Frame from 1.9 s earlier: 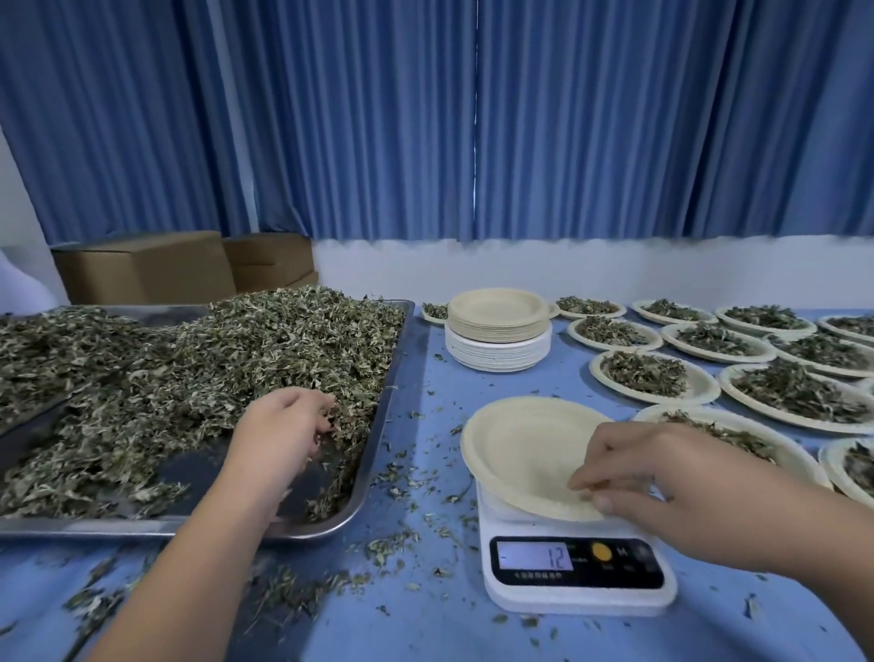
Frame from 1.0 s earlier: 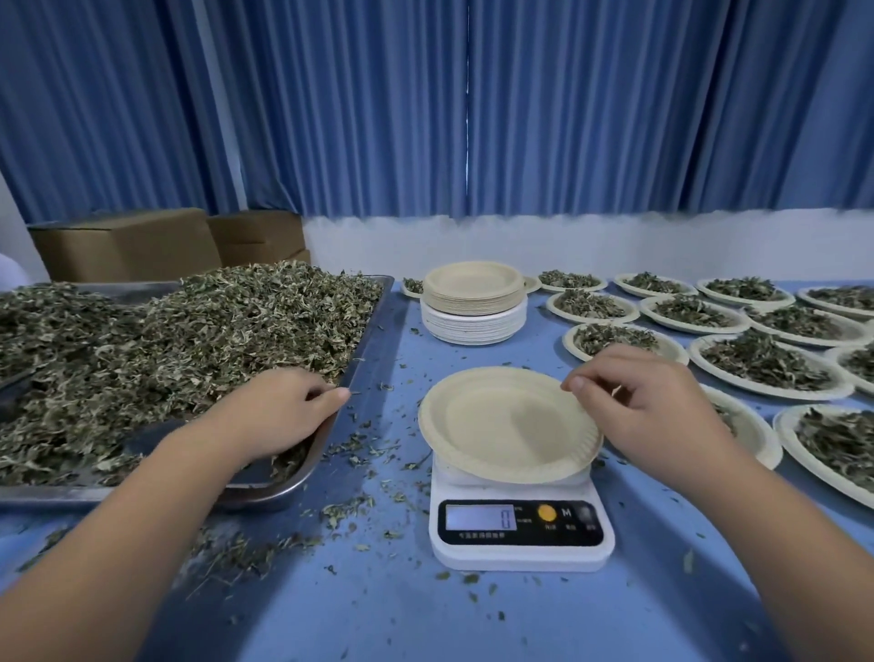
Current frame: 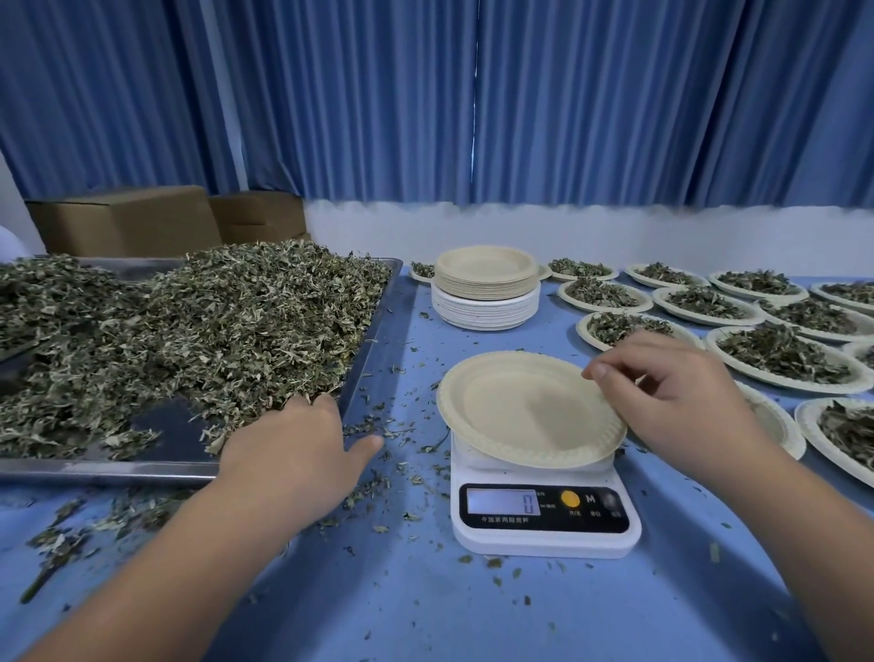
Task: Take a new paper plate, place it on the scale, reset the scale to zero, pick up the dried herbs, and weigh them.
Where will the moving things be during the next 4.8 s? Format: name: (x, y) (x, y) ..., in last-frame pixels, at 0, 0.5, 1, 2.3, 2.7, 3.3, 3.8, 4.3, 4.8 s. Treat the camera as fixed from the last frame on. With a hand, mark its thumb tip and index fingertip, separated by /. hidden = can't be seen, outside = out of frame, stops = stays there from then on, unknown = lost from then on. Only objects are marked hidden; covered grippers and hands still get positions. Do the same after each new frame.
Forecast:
handful of dried herbs: hidden (304, 403) (270, 338) (539, 411) (539, 411) (539, 411) (539, 411) (539, 411) hidden
small bunch of dried herbs: hidden hidden hidden hidden hidden (307, 410) (312, 362) (512, 336) (518, 384)
left hand: (380, 428)/(327, 426) (353, 386)/(304, 430) (306, 289)/(283, 361) (354, 337)/(356, 334) (295, 419)/(281, 389) (312, 432)/(325, 410) (332, 365)/(345, 351) (521, 341)/(543, 322) (351, 353)/(369, 343)
right hand: (596, 370)/(584, 384) (598, 368)/(585, 382) (606, 364)/(591, 377) (614, 360)/(603, 376) (616, 361)/(603, 375) (606, 367)/(595, 382) stops

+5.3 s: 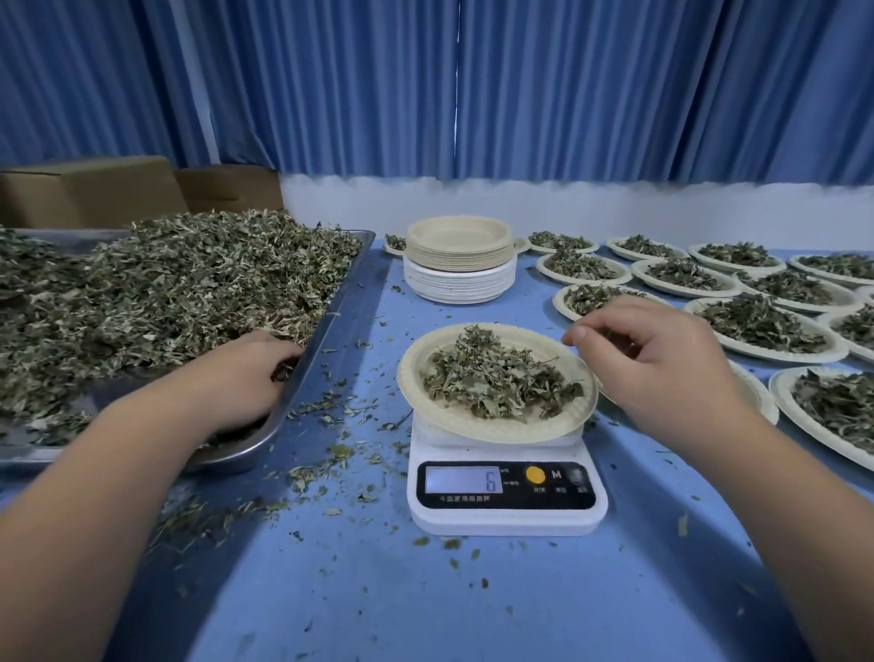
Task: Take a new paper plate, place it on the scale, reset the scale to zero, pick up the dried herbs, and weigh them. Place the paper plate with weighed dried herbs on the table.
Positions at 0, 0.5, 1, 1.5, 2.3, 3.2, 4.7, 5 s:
beige paper plate: (497, 382) (497, 382) (497, 382) (500, 381) outside outside outside hidden
left hand: (279, 379)/(304, 350) (263, 396)/(303, 362) (331, 319)/(350, 301) (412, 350)/(418, 332) (864, 345)/outside outside (436, 287)/(470, 294) (298, 311)/(315, 325)
right hand: (574, 334)/(563, 350) (581, 329)/(569, 342) (618, 319)/(610, 356) (594, 348)/(605, 404) outside outside (779, 278)/(757, 286) (571, 271)/(562, 281)

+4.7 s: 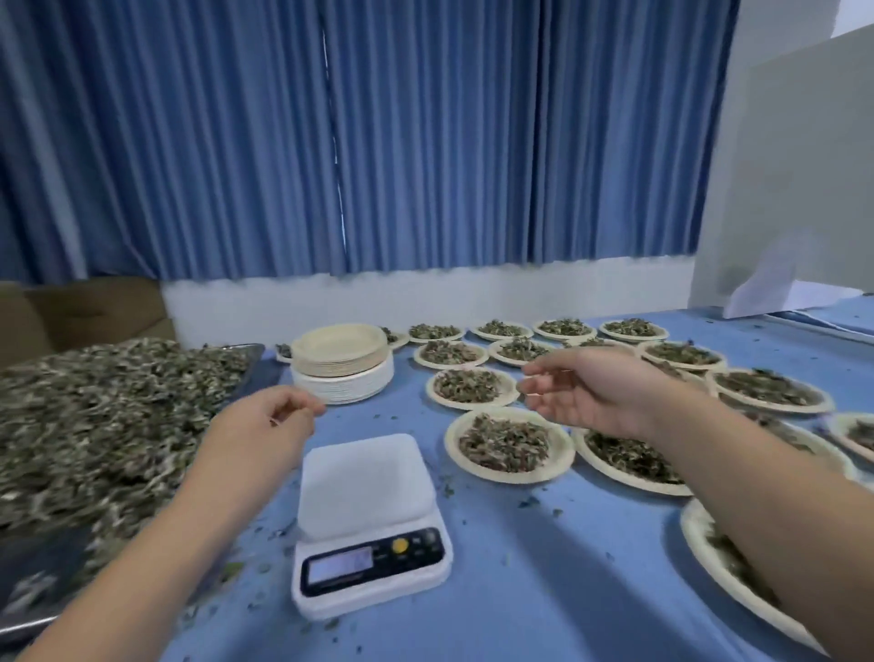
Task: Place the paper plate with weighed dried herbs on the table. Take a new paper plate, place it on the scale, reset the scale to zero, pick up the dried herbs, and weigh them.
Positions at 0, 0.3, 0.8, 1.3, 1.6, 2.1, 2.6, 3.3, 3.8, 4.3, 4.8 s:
beige paper plate: (339, 343) (339, 343) (339, 343) (347, 340) (343, 325) (355, 401) (370, 468) stops
left hand: (301, 408)/(326, 411) (181, 446)/(198, 455) (187, 464)/(175, 480) (189, 467)/(170, 490) (187, 466)/(169, 492) (194, 467)/(180, 495) (185, 467)/(178, 506) (211, 450)/(187, 465) (185, 486)/(161, 530) (195, 497)/(165, 490) (204, 507)/(157, 533)
right hand: (530, 368)/(521, 374) (411, 375)/(407, 383) (332, 361)/(330, 333) (335, 349)/(341, 357) (337, 334)/(345, 335) (369, 437)/(353, 437) (400, 486)/(378, 486) (418, 433)/(410, 454) (428, 420)/(422, 447) (426, 540)/(463, 559) (423, 549)/(457, 563)

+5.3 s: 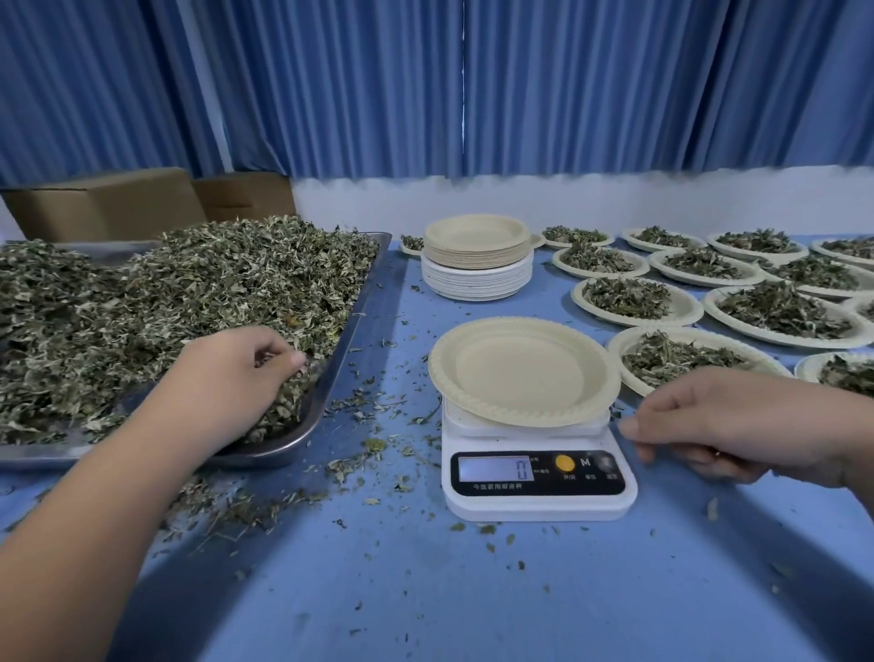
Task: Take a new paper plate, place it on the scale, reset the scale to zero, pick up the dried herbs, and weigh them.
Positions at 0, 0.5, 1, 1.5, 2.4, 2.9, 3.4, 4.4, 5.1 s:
handful of dried herbs: (273, 363) (255, 348) (266, 307) (498, 268) (516, 367) stops
small bunch of dried herbs: hidden hidden hidden hidden hidden hidden hidden (284, 403) (502, 277)
left hand: (303, 348)/(298, 369) (296, 335)/(268, 353) (299, 291)/(281, 306) (536, 252)/(506, 253) (310, 332)/(264, 348) (341, 313)/(313, 325) (328, 333)/(319, 344) (331, 383)/(294, 429) (540, 265)/(498, 302)
right hand: (620, 446)/(652, 476) (634, 368)/(651, 404) (644, 337)/(645, 369) (645, 330)/(646, 366) (642, 328)/(640, 361) (639, 331)/(634, 363) stops

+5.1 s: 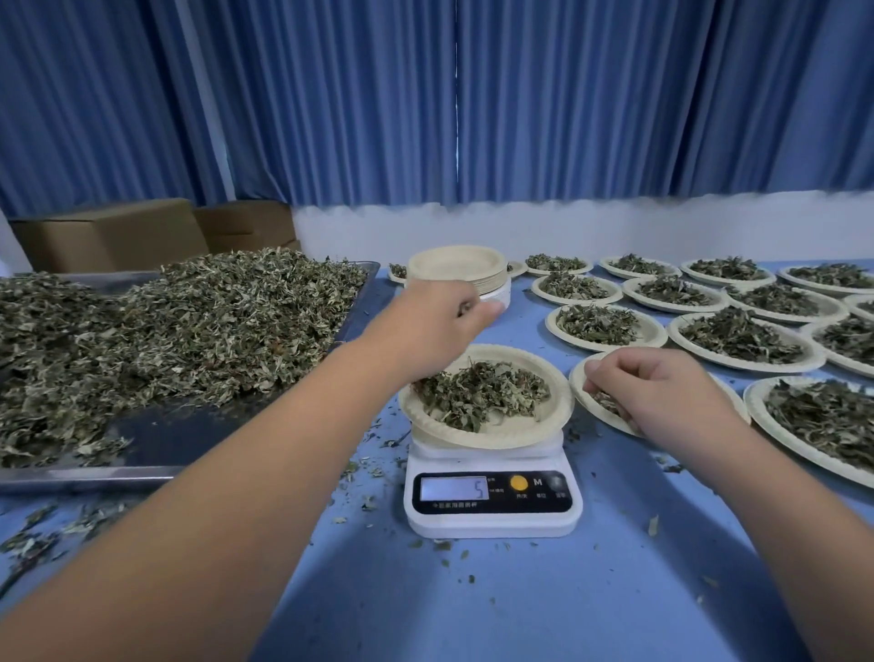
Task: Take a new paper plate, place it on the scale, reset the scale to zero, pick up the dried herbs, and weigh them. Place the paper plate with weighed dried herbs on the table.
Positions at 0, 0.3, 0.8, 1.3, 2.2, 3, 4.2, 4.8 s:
beige paper plate: (486, 396) (486, 396) (486, 396) (486, 396) (486, 397) (481, 382) hidden outside
small bunch of dried herbs: (464, 310) (476, 359) (470, 370) hidden hidden hidden hidden hidden
left hand: (497, 299)/(461, 332) (487, 298)/(478, 328) (318, 356)/(324, 333) (304, 389)/(324, 374) (427, 339)/(411, 321) (420, 334)/(426, 347) outside outside
right hand: (585, 360)/(584, 392) (583, 360)/(583, 391) (579, 364)/(582, 396) (578, 368)/(584, 401) (570, 370)/(568, 397) (566, 393)/(569, 415) unknown

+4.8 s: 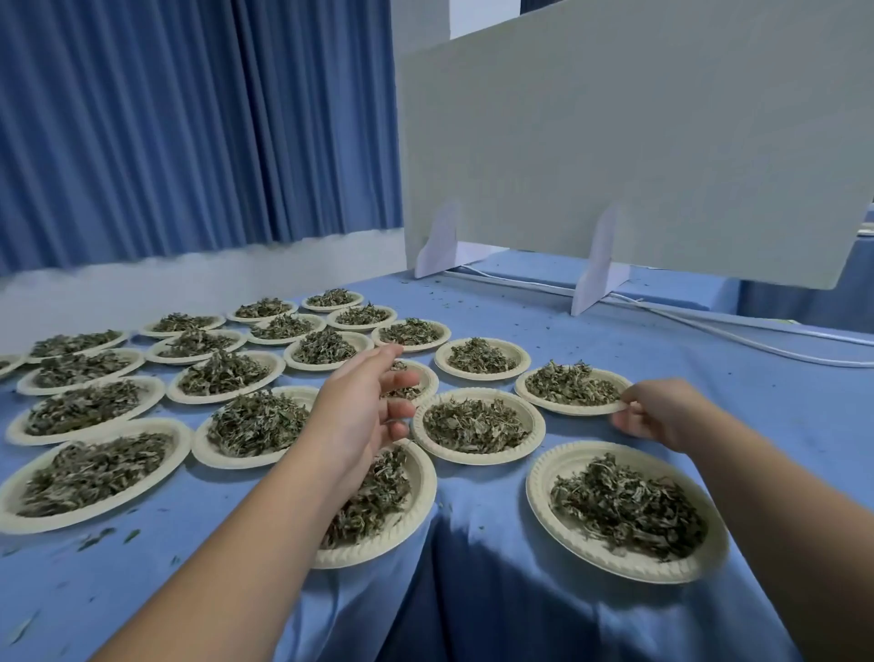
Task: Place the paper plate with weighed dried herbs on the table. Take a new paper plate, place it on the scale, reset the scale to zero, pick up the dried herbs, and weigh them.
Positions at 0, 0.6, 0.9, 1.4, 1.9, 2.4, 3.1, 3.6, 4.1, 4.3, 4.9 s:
beige paper plate: (575, 389) (560, 394) (556, 402) hidden hidden hidden hidden hidden hidden hidden hidden
left hand: (395, 346)/(407, 342) (319, 350)/(339, 346) (102, 371)/(132, 367) outside outside outside outside outside outside outside outside
right hand: (626, 404)/(620, 401) (578, 374)/(575, 371) (351, 352)/(348, 360) outside outside outside outside outside outside outside outside

